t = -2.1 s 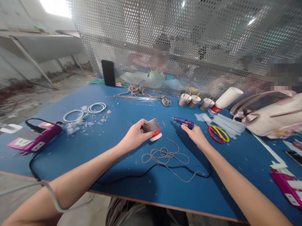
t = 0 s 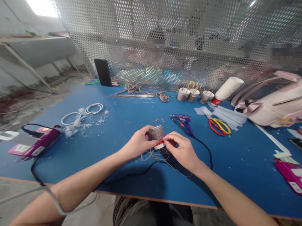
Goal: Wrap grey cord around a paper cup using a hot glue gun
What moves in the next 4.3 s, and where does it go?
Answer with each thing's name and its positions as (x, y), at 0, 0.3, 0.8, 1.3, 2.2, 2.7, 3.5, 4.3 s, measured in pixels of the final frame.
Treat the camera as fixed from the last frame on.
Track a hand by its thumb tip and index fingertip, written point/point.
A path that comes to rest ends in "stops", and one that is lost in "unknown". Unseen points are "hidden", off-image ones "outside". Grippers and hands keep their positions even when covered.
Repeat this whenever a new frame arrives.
left hand: (160, 142)/(159, 133) (160, 143)/(159, 134) (160, 142)/(156, 137) (159, 143)/(154, 139) (160, 142)/(154, 138) (161, 142)/(155, 138) (157, 140)/(153, 137) (156, 137)/(153, 132)
right hand: (166, 141)/(162, 143) (165, 141)/(162, 143) (165, 141)/(161, 143) (165, 143)/(160, 144) (165, 145)/(160, 142) (166, 142)/(162, 141) (169, 138)/(164, 138) (192, 123)/(190, 121)

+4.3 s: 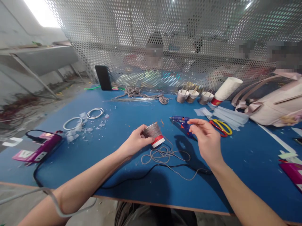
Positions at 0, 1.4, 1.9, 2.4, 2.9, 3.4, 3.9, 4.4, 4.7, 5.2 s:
red and white paper cup partly wrapped in cord: (154, 134) (154, 131) (156, 131) (154, 128) (134, 114) (149, 125) (148, 125) (154, 121) stops
blue hot glue gun: (183, 123) (183, 123) (183, 123) (183, 123) (183, 123) (181, 121) (176, 135) stops
grey cord: (164, 154) (164, 154) (160, 156) (155, 155) (162, 154) stops
left hand: (155, 139)/(152, 135) (153, 138)/(147, 136) (155, 139)/(150, 138) (153, 135)/(148, 134) (135, 120)/(130, 118) (151, 130)/(146, 129) (150, 131)/(145, 129) (155, 127)/(150, 126) stops
right hand: (191, 125)/(189, 123) (193, 124)/(197, 121) (167, 146)/(166, 148) (156, 176)/(157, 166) (193, 129)/(187, 128) (177, 126)/(178, 127) (172, 140)/(172, 142) (174, 137)/(175, 140) stops

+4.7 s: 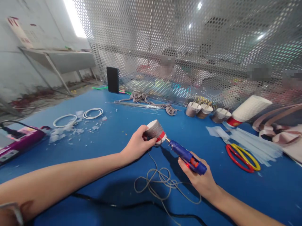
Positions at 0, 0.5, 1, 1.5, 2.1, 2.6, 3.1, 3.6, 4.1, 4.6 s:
red and white paper cup partly wrapped in cord: (156, 132) (158, 133) (158, 134) (159, 135) stops
blue hot glue gun: (187, 156) (185, 157) (182, 157) (187, 155) (188, 157) (191, 154) stops
left hand: (157, 139)/(150, 137) (158, 141)/(151, 139) (158, 142)/(152, 140) (158, 142)/(154, 139) (157, 143)/(154, 139) stops
right hand: (179, 161)/(180, 164) (177, 160)/(182, 167) (175, 161)/(181, 168) (179, 159)/(184, 166) (179, 160)/(187, 170) (182, 159)/(191, 169) (184, 157)/(194, 172) (184, 156)/(193, 170) (182, 158)/(193, 171) (182, 158)/(192, 172)

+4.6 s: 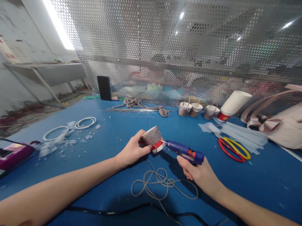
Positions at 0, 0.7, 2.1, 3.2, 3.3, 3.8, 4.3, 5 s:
red and white paper cup partly wrapped in cord: (153, 139) (154, 138) (151, 146) (152, 164) stops
blue hot glue gun: (184, 152) (194, 142) (192, 141) stops
grey cord: (159, 181) (159, 181) (149, 183) (139, 189) stops
left hand: (152, 147)/(150, 142) (152, 146)/(148, 142) (147, 160)/(142, 158) (150, 171)/(143, 169) stops
right hand: (176, 157)/(187, 169) (188, 147)/(190, 151) (148, 171)/(154, 161) (162, 167)/(158, 172) (161, 169)/(159, 172) (160, 170)/(160, 173) stops

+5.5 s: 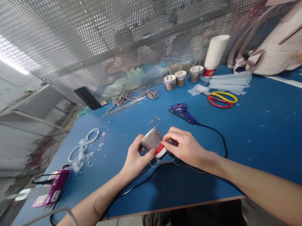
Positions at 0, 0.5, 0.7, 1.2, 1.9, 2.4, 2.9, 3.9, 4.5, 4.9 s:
red and white paper cup partly wrapped in cord: (154, 142) (154, 142) (154, 142) (154, 142) (154, 145) (156, 137) (152, 136) (154, 143) (149, 137) (148, 135)
grey cord: (158, 161) (159, 161) (159, 161) (161, 161) (163, 163) (163, 159) (160, 159) (158, 162) (170, 149) (163, 156)
left hand: (154, 148)/(149, 148) (153, 148)/(148, 148) (154, 149)/(149, 148) (154, 149)/(149, 146) (140, 139)/(147, 147) (155, 148)/(150, 130) (152, 146)/(148, 142) (155, 147)/(150, 146) (149, 142)/(144, 142) (145, 137)/(143, 140)
right hand: (163, 141)/(164, 145) (164, 141)/(164, 145) (164, 141)/(165, 145) (163, 139)/(165, 144) (159, 151)/(157, 139) (160, 146)/(160, 133) (162, 145)/(161, 143) (163, 144)/(164, 148) (159, 174)/(150, 171) (199, 131)/(196, 129)

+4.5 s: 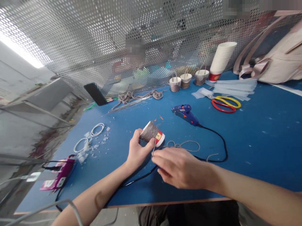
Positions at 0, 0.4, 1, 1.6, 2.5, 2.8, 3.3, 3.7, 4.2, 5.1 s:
blue hot glue gun: (184, 112) (184, 112) (184, 112) (182, 139) (179, 146) (179, 146) (180, 145) (179, 146) (178, 147) (182, 138)
grey cord: (172, 146) (165, 149) stops
left hand: (152, 138)/(147, 138) (149, 133)/(146, 136) (158, 140)/(153, 138) (153, 138)/(149, 136) (154, 139)/(151, 137) stops
right hand: (161, 167)/(152, 164) (201, 129)/(198, 128) (183, 117)/(183, 116) (179, 144)/(180, 143) (177, 148)/(178, 148) (178, 148)/(179, 147) (179, 148)/(180, 147) (179, 148)/(180, 148) (178, 149)/(179, 149) (179, 142)/(182, 145)

